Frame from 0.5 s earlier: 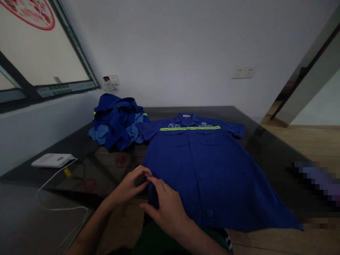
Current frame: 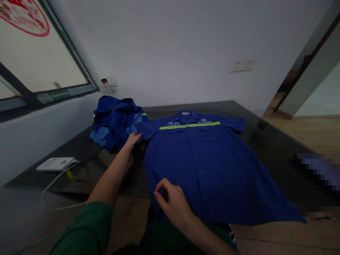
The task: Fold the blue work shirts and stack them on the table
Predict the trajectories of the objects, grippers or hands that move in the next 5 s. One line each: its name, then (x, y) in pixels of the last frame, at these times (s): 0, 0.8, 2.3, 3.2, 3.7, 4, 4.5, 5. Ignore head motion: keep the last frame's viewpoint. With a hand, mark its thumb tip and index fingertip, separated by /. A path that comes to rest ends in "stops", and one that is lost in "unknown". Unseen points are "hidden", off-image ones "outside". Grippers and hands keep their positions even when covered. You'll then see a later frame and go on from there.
blue work shirt with reflective stripes: (199, 161) (209, 160) (210, 159) (202, 160) (198, 164) stops
right hand: (157, 194)/(155, 193) (190, 213)/(179, 211) (216, 212)/(207, 211) (192, 128)/(190, 127) (193, 137)/(191, 135) (190, 134)/(190, 131) (192, 140)/(188, 136) (190, 138)/(190, 133)

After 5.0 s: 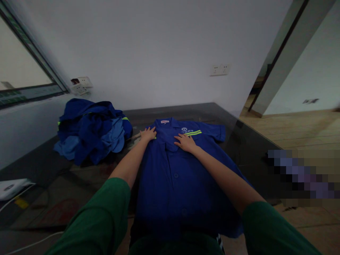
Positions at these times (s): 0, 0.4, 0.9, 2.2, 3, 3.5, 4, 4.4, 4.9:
left hand: (156, 132)/(156, 128) (158, 138)/(162, 136) (166, 145)/(166, 146) (159, 140)/(158, 136) (149, 138)/(147, 132) (161, 149)/(162, 142) (161, 149)/(163, 142) (205, 141)/(205, 139) (215, 139)/(216, 131)
right hand: (174, 143)/(174, 137) (172, 142)/(169, 142) (171, 149)/(170, 150) (165, 153)/(163, 147) (164, 150)/(162, 146) (164, 150)/(162, 145) (240, 209)/(230, 199) (255, 214)/(252, 213) (254, 224)/(250, 208)

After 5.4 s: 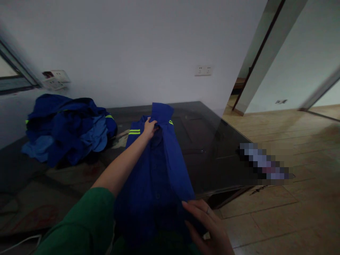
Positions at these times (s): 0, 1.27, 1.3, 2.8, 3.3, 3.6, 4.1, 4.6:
blue work shirt with reflective stripes: (154, 169) (154, 165) (154, 165) (156, 165) (156, 163) (157, 163) stops
right hand: (191, 222)/(180, 204) (153, 183)/(146, 185) (152, 170)/(145, 172) (149, 135)/(151, 136) (154, 128)/(155, 126) (164, 127)/(166, 124) (162, 121)/(164, 118) (167, 118)/(166, 117)

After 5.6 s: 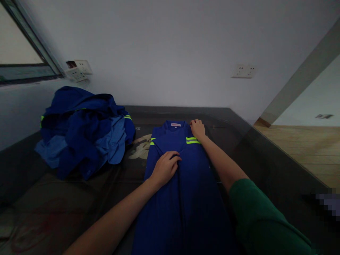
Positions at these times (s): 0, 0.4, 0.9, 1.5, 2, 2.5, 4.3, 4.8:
blue work shirt with reflective stripes: (180, 181) (180, 182) (180, 181) (181, 193) (181, 193) (181, 197) (191, 235) (179, 183)
left hand: (176, 162)/(182, 161) (179, 163)/(182, 161) (180, 167)/(184, 157) (169, 167)/(179, 155) outside outside (125, 245)/(137, 197) unknown
right hand: (191, 126)/(190, 124) (188, 133)/(187, 131) (188, 133)/(190, 128) (193, 195)/(186, 174) outside outside outside/(277, 192) (202, 153)/(199, 148)

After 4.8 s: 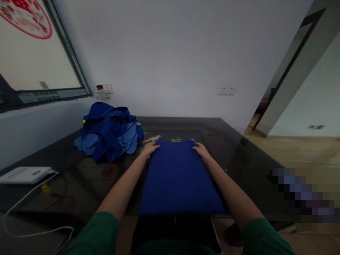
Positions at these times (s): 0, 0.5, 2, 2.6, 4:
right hand: (193, 145)/(191, 142) (194, 145)/(193, 139) (195, 146)/(193, 142) (179, 153)/(177, 146) (214, 192)/(215, 189)

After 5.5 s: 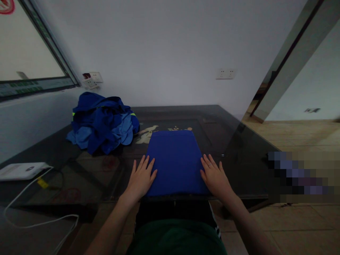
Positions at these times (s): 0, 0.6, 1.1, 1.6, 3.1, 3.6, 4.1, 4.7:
blue work shirt with reflective stripes: (174, 159) (174, 153) (176, 160) (177, 170) (176, 169) (176, 167) stops
left hand: (155, 169)/(155, 158) (164, 145)/(161, 139) (159, 149)/(156, 143) unknown
right hand: (202, 169)/(199, 157) (181, 146)/(183, 138) (189, 148)/(189, 141) (195, 136)/(194, 139) (192, 134)/(191, 133) (193, 132)/(191, 130) (193, 135)/(191, 133) (178, 145)/(176, 138)

